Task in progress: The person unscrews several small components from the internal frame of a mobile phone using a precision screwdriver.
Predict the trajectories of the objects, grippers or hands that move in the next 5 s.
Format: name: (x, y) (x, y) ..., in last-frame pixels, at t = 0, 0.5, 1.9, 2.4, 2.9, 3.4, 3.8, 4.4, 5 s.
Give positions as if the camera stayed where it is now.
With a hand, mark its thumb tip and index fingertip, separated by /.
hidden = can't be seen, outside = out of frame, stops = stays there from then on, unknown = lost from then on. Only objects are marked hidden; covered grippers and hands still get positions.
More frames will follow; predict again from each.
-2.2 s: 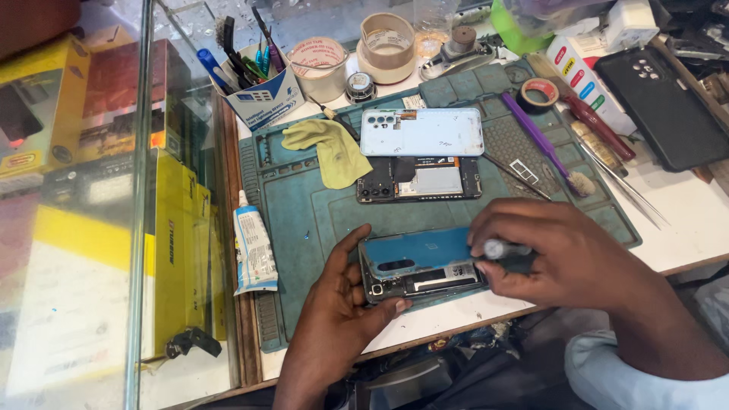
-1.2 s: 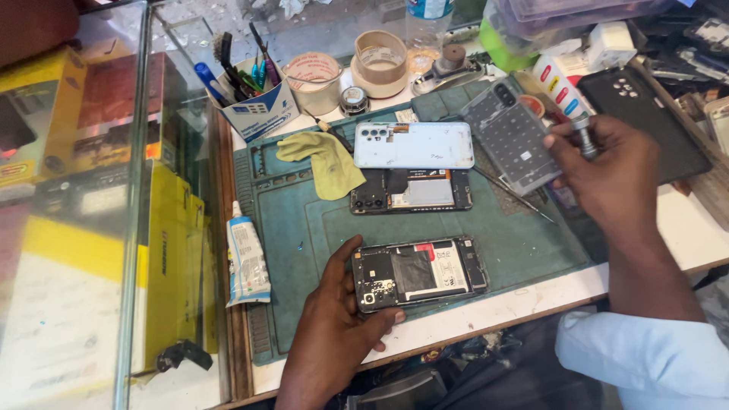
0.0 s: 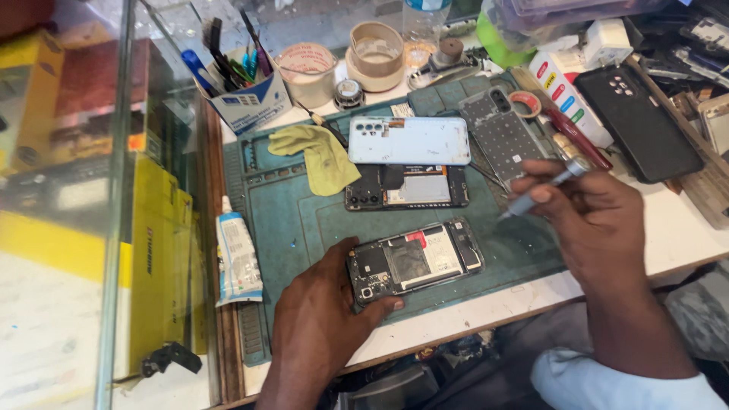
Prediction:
grey precision screwdriver: (543, 190) (519, 228) (502, 227) (499, 218) (500, 221) (497, 225) (497, 224) (502, 217) (501, 213)
right hand: (539, 191)/(536, 175) (500, 242)/(538, 188) (478, 245)/(504, 199) (483, 241)/(506, 185) (505, 232)/(498, 183) (510, 234)/(498, 191) (504, 230)/(497, 187) (492, 225)/(507, 190) (486, 233)/(508, 172)

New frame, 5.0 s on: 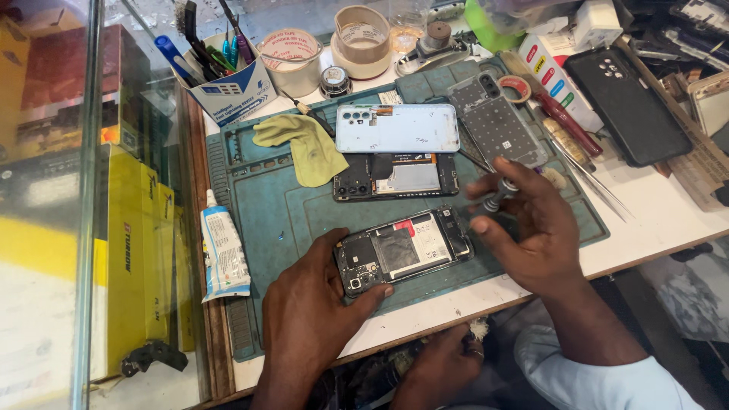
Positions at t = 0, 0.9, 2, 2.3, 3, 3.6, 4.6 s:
grey precision screwdriver: (492, 200) (505, 179) (469, 183) (477, 177) (468, 181) (465, 185) (478, 179)
right hand: (477, 222)/(498, 159) (499, 194)/(532, 133) (443, 205)/(452, 152) (455, 202)/(471, 143) (453, 207)/(463, 143) (471, 194)/(453, 153) (473, 193)/(473, 146)

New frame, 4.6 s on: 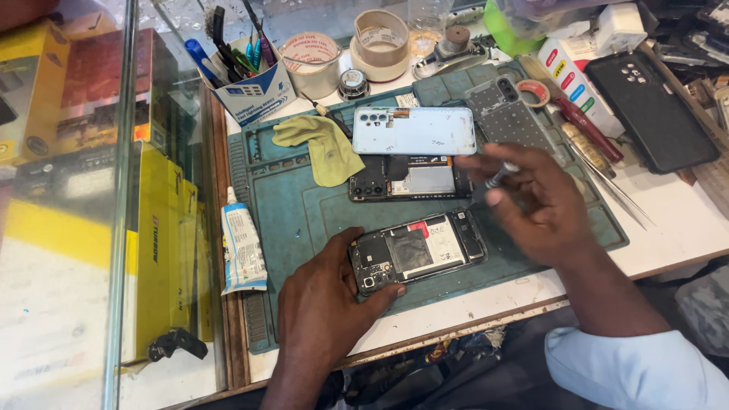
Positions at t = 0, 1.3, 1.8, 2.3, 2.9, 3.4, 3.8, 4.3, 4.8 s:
grey precision screwdriver: (493, 182) (502, 175) (499, 175) (513, 170) (511, 174) (594, 126) (573, 132) (537, 151) (483, 182)
left hand: (399, 292)/(355, 225) (398, 293)/(356, 224) (449, 241)/(444, 222) (436, 221)/(442, 219) (455, 228)/(456, 225) (479, 232)/(479, 232) (510, 240)/(503, 237) (430, 222)/(421, 219) (430, 292)/(388, 230)
right hand: (489, 196)/(490, 150) (498, 185)/(520, 124) (498, 186)/(519, 130) (517, 175)/(540, 119) (514, 183)/(533, 127) (593, 128)/(645, 93) (564, 133)/(614, 99) (524, 157)/(572, 109) (469, 198)/(484, 143)

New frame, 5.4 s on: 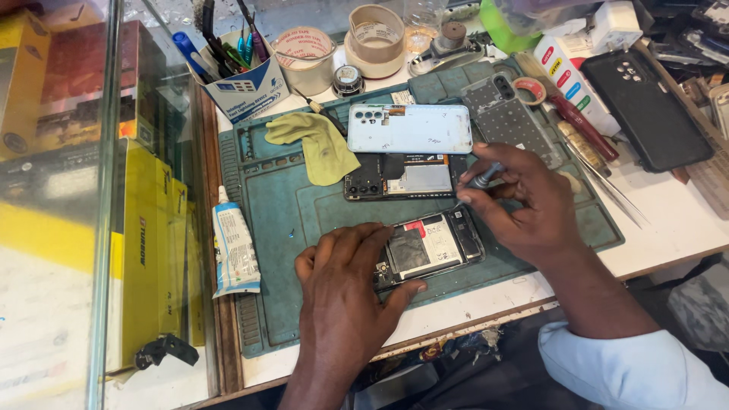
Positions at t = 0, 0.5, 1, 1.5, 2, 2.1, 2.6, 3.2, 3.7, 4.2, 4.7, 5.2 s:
right hand: (466, 194)/(478, 144) (455, 198)/(472, 154) (461, 195)/(475, 150) (460, 188)/(475, 141) (458, 200)/(470, 145) (480, 186)/(461, 152) (478, 190)/(462, 147) (466, 200)/(470, 141) (481, 186)/(465, 150) (470, 199)/(470, 152) (497, 189)/(470, 150) (490, 186)/(468, 160)

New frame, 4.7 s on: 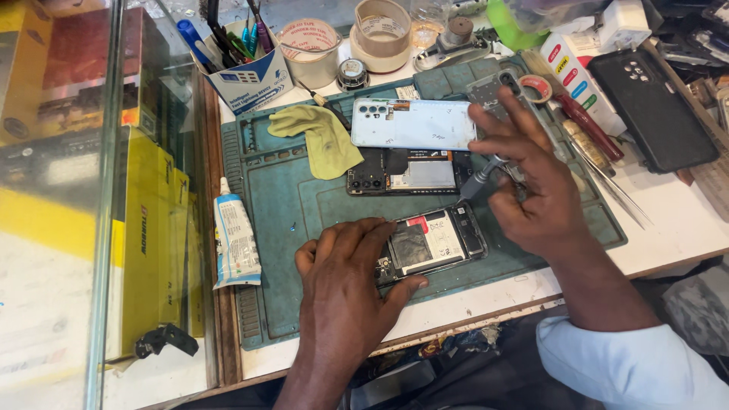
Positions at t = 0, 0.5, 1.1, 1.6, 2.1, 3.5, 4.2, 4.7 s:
grey precision screwdriver: (480, 179) (479, 182) (481, 181) (488, 174) (504, 171) (482, 180) (478, 176) (475, 178)
right hand: (500, 187)/(474, 147) (493, 184)/(472, 157) (486, 190)/(473, 138) (469, 192)/(495, 120) (491, 183)/(518, 122) (471, 192)/(472, 146) (474, 198)/(469, 135) (467, 202)/(467, 145)

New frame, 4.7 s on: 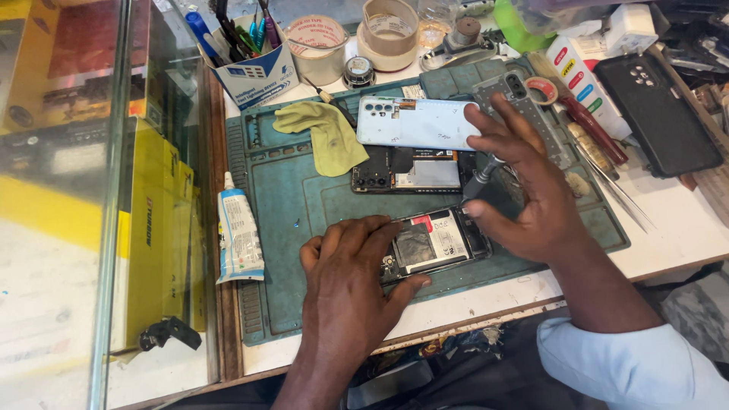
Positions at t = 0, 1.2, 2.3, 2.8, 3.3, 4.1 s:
grey precision screwdriver: (480, 179) (485, 175) (498, 177) (494, 177) (511, 169) (653, 194)
right hand: (470, 202)/(473, 145) (471, 203)/(481, 141) (486, 191)/(518, 118) (484, 192)/(503, 125) (497, 179)/(542, 112) (629, 202)/(640, 184)

